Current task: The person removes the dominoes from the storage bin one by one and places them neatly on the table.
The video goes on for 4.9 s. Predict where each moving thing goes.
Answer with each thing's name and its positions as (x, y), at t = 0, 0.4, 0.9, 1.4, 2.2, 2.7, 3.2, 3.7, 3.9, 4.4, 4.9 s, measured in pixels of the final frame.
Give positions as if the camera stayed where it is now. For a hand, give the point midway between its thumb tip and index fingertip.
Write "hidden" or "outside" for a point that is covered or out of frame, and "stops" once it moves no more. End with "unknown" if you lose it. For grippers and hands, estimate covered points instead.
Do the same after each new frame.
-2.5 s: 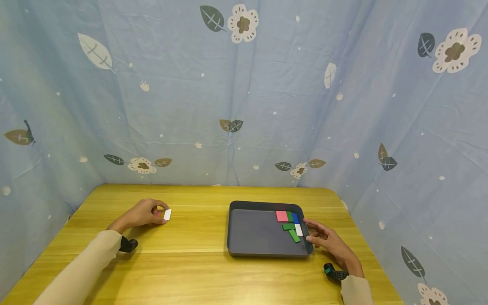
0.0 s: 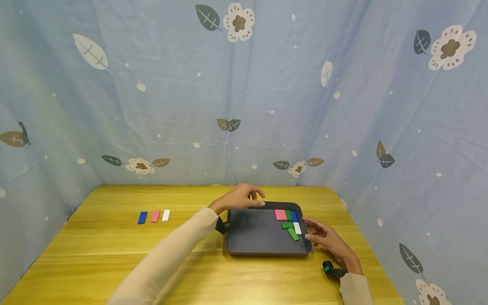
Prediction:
pink domino: (278, 214) (278, 214) (278, 214) (278, 217) (278, 217) (277, 217) (276, 215) (273, 209) (269, 206) (258, 202) (244, 201)
left hand: (263, 202) (272, 209) (278, 213) (276, 217) (275, 219) (275, 218) (273, 217) (270, 211) (267, 208) (256, 205) (241, 203)

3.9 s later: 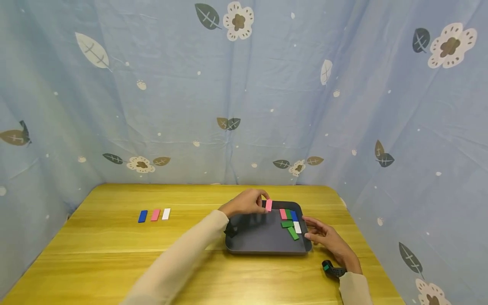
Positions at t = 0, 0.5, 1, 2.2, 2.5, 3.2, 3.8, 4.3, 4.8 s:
pink domino: (268, 205) (258, 201) (243, 200) (201, 202) (192, 205) (179, 211) stops
left hand: (267, 207) (256, 203) (241, 201) (199, 204) (189, 206) (177, 212) (174, 214) (176, 204) (193, 201)

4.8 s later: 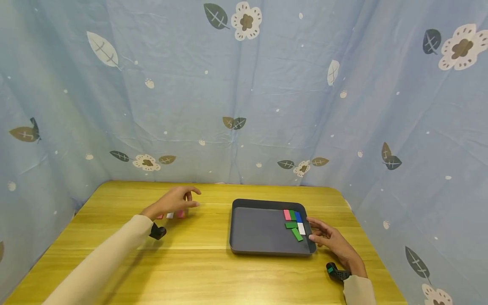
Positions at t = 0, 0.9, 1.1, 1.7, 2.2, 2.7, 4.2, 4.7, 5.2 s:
left hand: (197, 200) (239, 200) (248, 200) (267, 203) (281, 209) (285, 212) (283, 217) stops

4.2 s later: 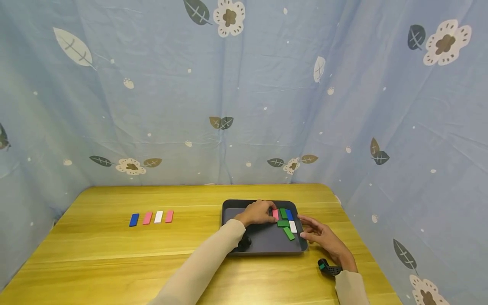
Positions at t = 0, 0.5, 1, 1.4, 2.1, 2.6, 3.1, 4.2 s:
pink domino: (275, 215) (275, 215) (275, 215) (273, 208) (260, 199) (248, 198) (233, 199) (199, 207)
left hand: (275, 215) (274, 216) (274, 216) (272, 210) (259, 201) (247, 200) (232, 201) (196, 209)

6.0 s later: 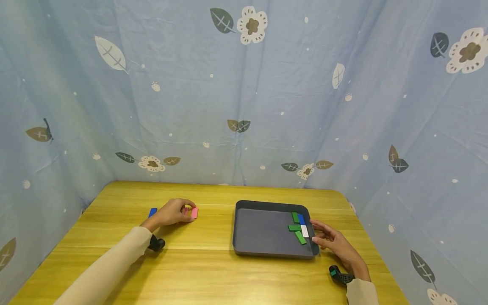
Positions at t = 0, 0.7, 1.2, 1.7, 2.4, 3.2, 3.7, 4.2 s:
left hand: (193, 213) (214, 202) (242, 203) (265, 210) (287, 222) (289, 234) (294, 233) (294, 234)

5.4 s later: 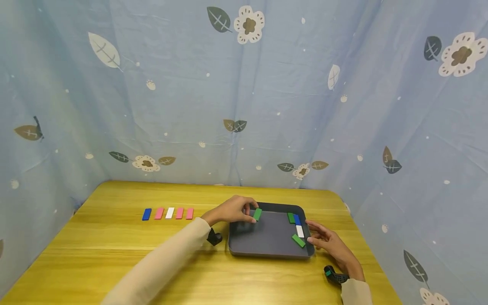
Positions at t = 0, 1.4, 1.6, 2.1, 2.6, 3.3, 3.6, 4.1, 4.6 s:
green domino: (257, 215) (201, 216) (192, 218) (168, 222) (150, 228) (141, 232) (141, 232) (140, 232) (138, 235)
left hand: (256, 216) (199, 217) (189, 219) (166, 222) (148, 227) (140, 231) (139, 232) (137, 233) (150, 218)

